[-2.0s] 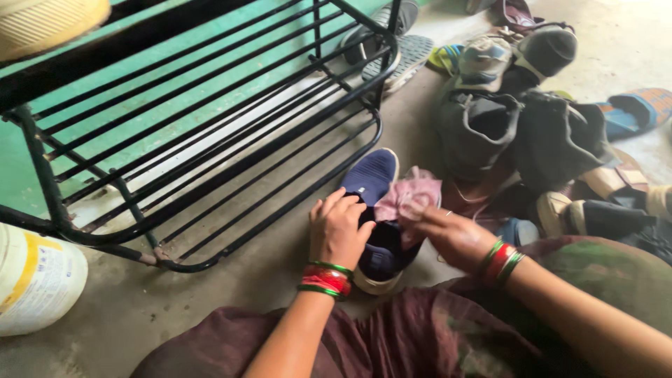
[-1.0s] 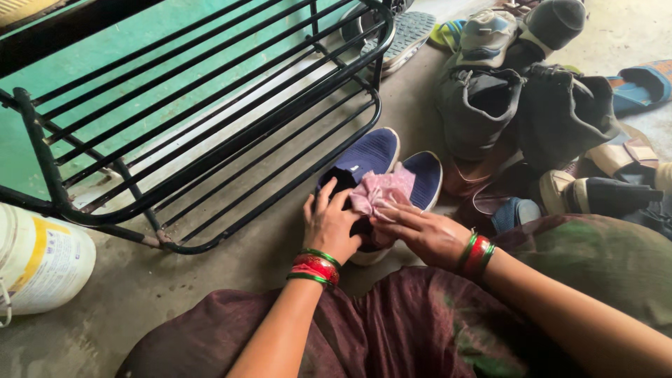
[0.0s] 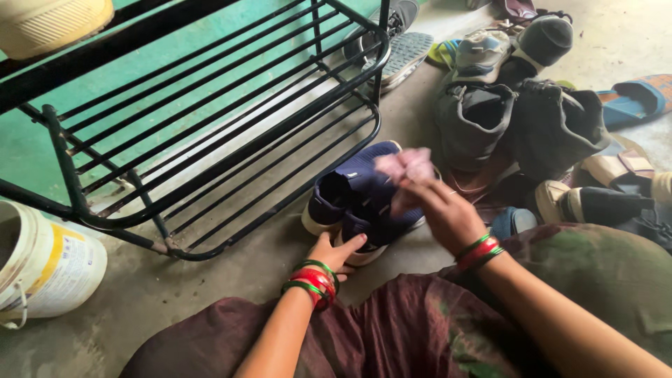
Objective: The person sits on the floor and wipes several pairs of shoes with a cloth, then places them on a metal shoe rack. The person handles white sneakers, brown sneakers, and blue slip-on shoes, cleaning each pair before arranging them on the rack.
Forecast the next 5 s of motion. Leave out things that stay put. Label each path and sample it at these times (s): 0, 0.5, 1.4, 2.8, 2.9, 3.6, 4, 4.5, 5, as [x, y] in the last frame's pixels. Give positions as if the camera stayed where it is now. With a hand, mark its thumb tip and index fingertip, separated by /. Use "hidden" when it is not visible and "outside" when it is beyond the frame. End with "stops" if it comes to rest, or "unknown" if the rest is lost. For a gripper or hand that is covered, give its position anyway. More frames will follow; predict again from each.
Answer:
pink cloth: [406, 169] [430, 169] [417, 170] [384, 180] [384, 189] [408, 182] [351, 202] [451, 172] [454, 170]
blue slip-on shoe: [380, 214] [388, 214] [389, 209] [380, 203] [382, 202] [380, 215] [400, 194] [385, 203] [384, 204]
left hand: [359, 234]/[338, 233] [343, 225]/[347, 241] [373, 233]/[350, 213] [372, 240]/[346, 221] [372, 240]/[345, 219] [344, 228]/[364, 235] [338, 221]/[362, 222] [339, 225]/[370, 233] [339, 224]/[367, 232]
right hand: [428, 209]/[405, 187] [445, 192]/[431, 182] [436, 199]/[428, 182] [415, 221]/[391, 209] [413, 225]/[391, 212] [417, 217]/[411, 179] [398, 237]/[380, 225] [457, 199]/[443, 176] [450, 197]/[442, 181]

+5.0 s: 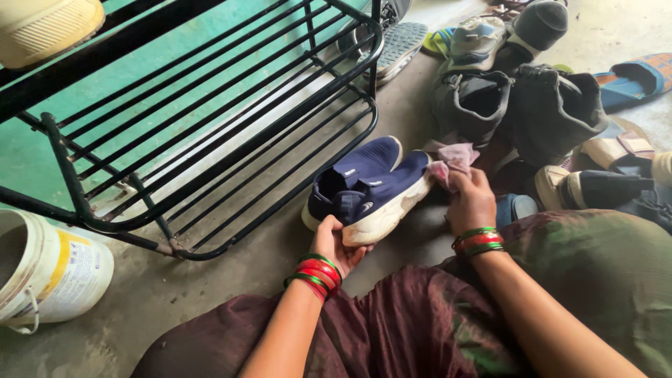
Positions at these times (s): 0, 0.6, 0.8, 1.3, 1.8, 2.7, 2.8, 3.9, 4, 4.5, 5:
pink cloth: [454, 162] [438, 157] [369, 187] [378, 188] [394, 182] [401, 179] [401, 178] [380, 147] [351, 162] [411, 129] [414, 124]
blue slip-on shoe: [351, 174] [351, 174] [351, 174] [351, 174] [351, 174] [345, 178] [344, 176] [338, 187] [352, 167] [348, 175] [345, 178]
blue slip-on shoe: [384, 198] [376, 202] [380, 207] [382, 216] [371, 232] stops
left hand: [340, 221]/[369, 228] [341, 219]/[368, 228] [340, 218]/[361, 229] [339, 220]/[351, 234] [330, 213]/[322, 220] [303, 196]/[309, 217] [302, 195]/[312, 217] [353, 211]/[336, 188] [350, 209]/[333, 191] stops
right hand: [451, 190]/[442, 173] [442, 188]/[430, 173] [415, 209]/[401, 203] [419, 210]/[407, 206] [404, 219]/[394, 192] [400, 220]/[398, 196] [400, 220]/[396, 201] [398, 177]/[378, 168] [383, 197]/[357, 187] [417, 164]/[400, 156] [424, 164]/[405, 148]

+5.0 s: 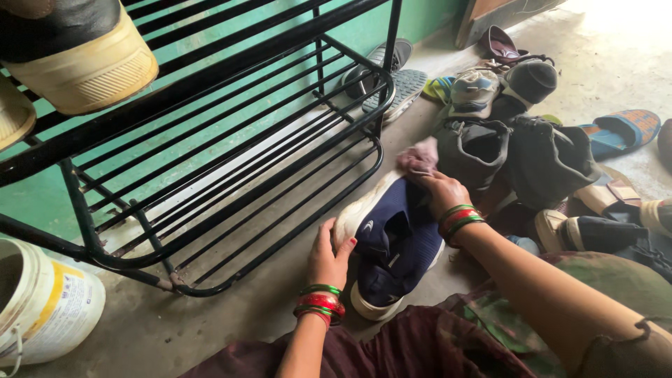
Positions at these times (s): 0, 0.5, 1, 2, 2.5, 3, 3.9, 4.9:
pink cloth: [419, 158] [370, 181] [389, 165] [378, 177] [368, 208] [383, 197] [393, 180] [357, 207]
blue slip-on shoe: [378, 215] [362, 219] [349, 216] [353, 207] [380, 225] [364, 225] [368, 222] [375, 212]
left hand: [352, 238]/[334, 220] [327, 239]/[344, 248] [316, 239]/[337, 242] [336, 228]/[343, 238] [355, 243]/[345, 232] [318, 226]/[336, 246] [359, 251]/[336, 247] [332, 228]/[340, 265]
right hand: [428, 196]/[410, 180] [403, 210]/[383, 204] [414, 202]/[385, 188] [388, 213]/[367, 206] [400, 212]/[391, 208] [423, 199]/[398, 196] [427, 203]/[408, 198] [396, 231]/[382, 222]

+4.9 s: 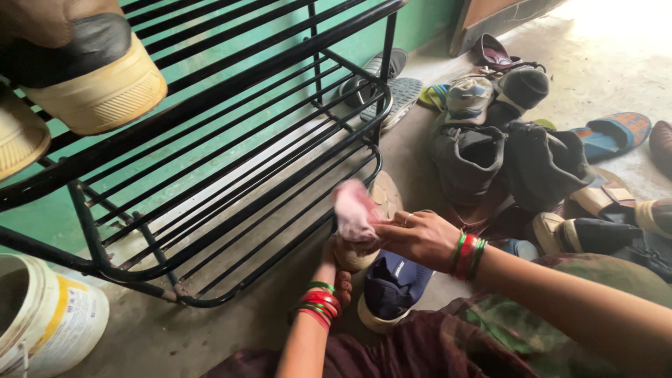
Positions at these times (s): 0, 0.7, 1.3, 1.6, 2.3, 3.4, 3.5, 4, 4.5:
pink cloth: [355, 213] [353, 217] [401, 180] [396, 166] [403, 167] [451, 161] [452, 160] [396, 173] [367, 205]
blue slip-on shoe: [373, 218] [367, 226] [366, 226] [380, 220] [391, 228] [405, 216] [404, 214] [390, 220] [394, 205]
left hand: [330, 235]/[339, 271] [327, 235]/[353, 268] [331, 234]/[350, 250] [364, 242]/[341, 243] [387, 255]/[347, 236] [356, 246]/[370, 219] [355, 248]/[367, 219] [361, 252]/[354, 219] [363, 263]/[343, 211]
right hand: [394, 237]/[380, 228] [399, 222]/[383, 214] [427, 209]/[411, 200] [425, 204]/[402, 194] [439, 209]/[407, 198] [465, 211]/[451, 190] [465, 205]/[449, 187] [435, 208]/[421, 199] [408, 244]/[389, 237]

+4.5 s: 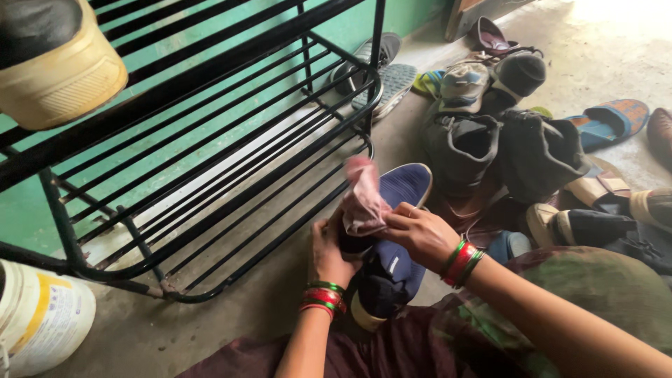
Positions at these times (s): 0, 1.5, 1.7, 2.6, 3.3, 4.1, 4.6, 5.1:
pink cloth: [363, 200] [427, 217] [424, 215] [425, 219] [478, 184] [422, 224] [467, 198] [429, 213]
blue slip-on shoe: [386, 277] [403, 264] [400, 272] [397, 268] [429, 229] [417, 220] [436, 222] [425, 226]
left hand: [360, 258]/[340, 206] [375, 273]/[364, 280] [377, 270]/[359, 264] [352, 250]/[359, 256] [355, 245]/[363, 242] [351, 231]/[356, 241] [391, 254]/[387, 250] [379, 246]/[369, 239]
right hand: [405, 238]/[386, 232] [427, 242]/[422, 225] [425, 249]/[423, 233] [435, 236]/[423, 219] [473, 203]/[464, 179] [419, 248]/[413, 220] [460, 211]/[458, 186] [426, 224]/[419, 210]

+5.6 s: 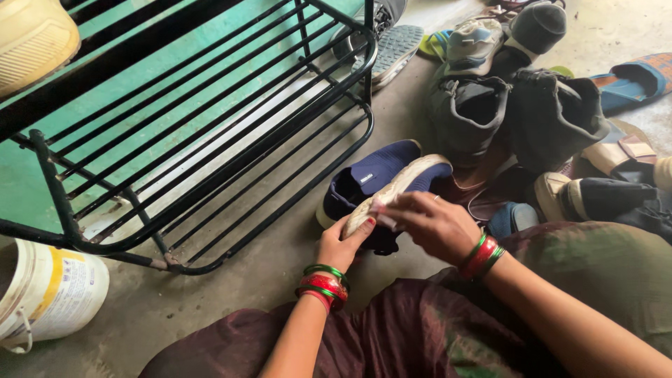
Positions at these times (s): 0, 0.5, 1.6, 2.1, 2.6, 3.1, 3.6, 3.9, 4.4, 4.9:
pink cloth: [384, 213] [391, 206] [430, 213] [425, 265] stops
blue slip-on shoe: [365, 180] [365, 180] [365, 180] [365, 180] [365, 180] [349, 189] [358, 206] [357, 206] [375, 200] [378, 153]
blue slip-on shoe: [395, 197] [396, 197] [394, 204] [398, 206] [401, 191] [409, 182] [414, 182] [412, 182] [422, 173] [434, 144]
left hand: [371, 222]/[363, 216] [370, 225]/[362, 218] [362, 220]/[368, 226] [345, 219]/[384, 238] [387, 244]/[387, 244] [365, 244]/[355, 212] [375, 240]/[328, 225] [343, 225]/[353, 237] [365, 213]/[376, 215] [364, 166]/[378, 170]
right hand: [409, 227]/[386, 207] [417, 222]/[392, 204] [434, 206]/[433, 196] [438, 222]/[441, 194] [398, 246]/[421, 181] [406, 231]/[426, 191] [409, 224]/[447, 180] [424, 207]/[427, 195] [432, 193]/[426, 198] [450, 158]/[439, 172]

